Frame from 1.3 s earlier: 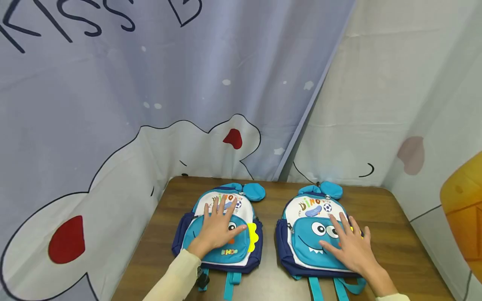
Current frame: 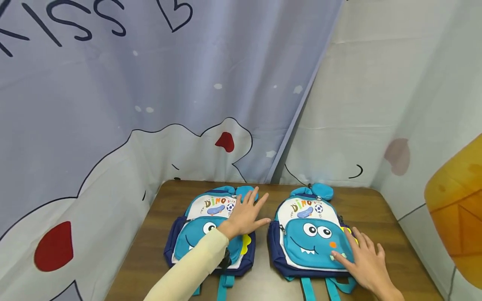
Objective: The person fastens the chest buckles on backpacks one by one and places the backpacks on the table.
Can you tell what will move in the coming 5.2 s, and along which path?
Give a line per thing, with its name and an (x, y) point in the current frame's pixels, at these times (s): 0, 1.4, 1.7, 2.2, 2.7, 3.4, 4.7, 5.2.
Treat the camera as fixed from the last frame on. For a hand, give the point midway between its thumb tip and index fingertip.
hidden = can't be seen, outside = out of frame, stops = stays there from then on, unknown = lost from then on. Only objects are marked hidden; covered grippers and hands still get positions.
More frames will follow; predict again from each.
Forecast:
right hand: (334, 238) (346, 245) (349, 247) (348, 245) (348, 246) (352, 250) stops

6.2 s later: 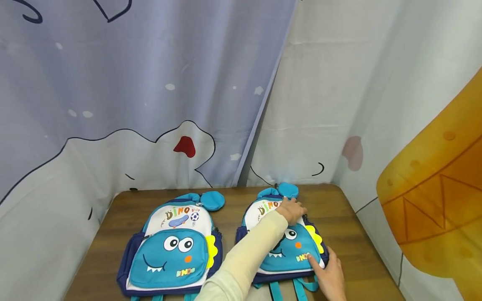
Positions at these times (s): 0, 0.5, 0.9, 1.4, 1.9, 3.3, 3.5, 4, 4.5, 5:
left hand: (298, 216) (297, 219) (297, 216) (297, 215) (296, 215) (293, 205) (293, 206) (290, 205) (290, 203) (291, 198)
right hand: (314, 249) (315, 249) (314, 249) (314, 249) (314, 250) (309, 236) (308, 235) (304, 235) (302, 233) (304, 229)

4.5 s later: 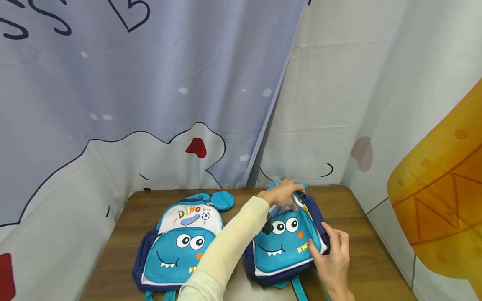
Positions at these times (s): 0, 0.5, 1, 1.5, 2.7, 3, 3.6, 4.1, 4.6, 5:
left hand: (299, 202) (299, 198) (295, 193) (287, 189) (271, 190) (269, 193) (263, 206) (258, 211) (250, 218) (246, 221)
right hand: (311, 232) (312, 227) (307, 225) (299, 227) (278, 236) (272, 240) (257, 255) (250, 258) (243, 260) (236, 263)

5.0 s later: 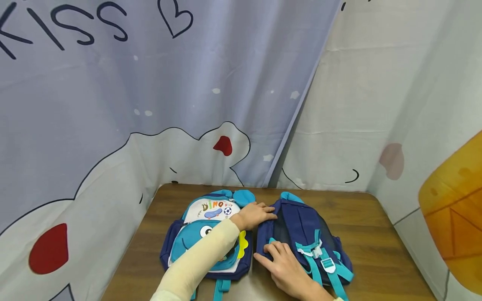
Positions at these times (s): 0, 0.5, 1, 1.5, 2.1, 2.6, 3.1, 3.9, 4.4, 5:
left hand: (266, 219) (266, 219) (266, 219) (270, 222) (276, 221) (282, 223) (300, 230) (312, 241) (303, 245) (299, 243)
right hand: (257, 256) (258, 258) (259, 262) (273, 249) (287, 240) (298, 236) (305, 238) (309, 248) (307, 251) (305, 253)

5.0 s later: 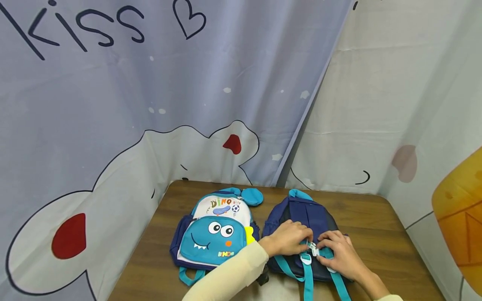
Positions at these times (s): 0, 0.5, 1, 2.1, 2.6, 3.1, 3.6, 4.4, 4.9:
left hand: (306, 242) (303, 238) (301, 238) (299, 240) (300, 241) (301, 240) (302, 240) (287, 230) (272, 221)
right hand: (312, 252) (315, 248) (315, 244) (310, 240) (307, 239) (305, 238) (306, 239) (292, 230) (282, 229)

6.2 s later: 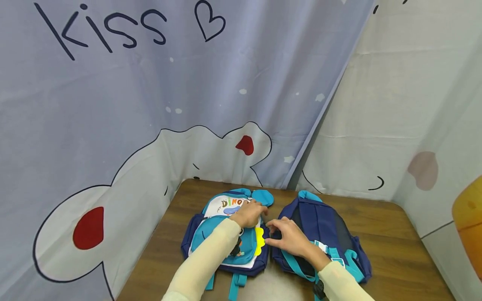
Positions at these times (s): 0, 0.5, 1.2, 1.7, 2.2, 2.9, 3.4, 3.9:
blue dinosaur backpack: (227, 233) (227, 233) (226, 232) (226, 234) (226, 232) (229, 227) (231, 225) (235, 222)
left hand: (260, 215) (258, 215) (257, 215) (256, 215) (255, 212) (253, 206) (253, 199) (252, 192)
right hand: (262, 232) (259, 233) (255, 233) (255, 232) (255, 229) (253, 221) (253, 214) (250, 210)

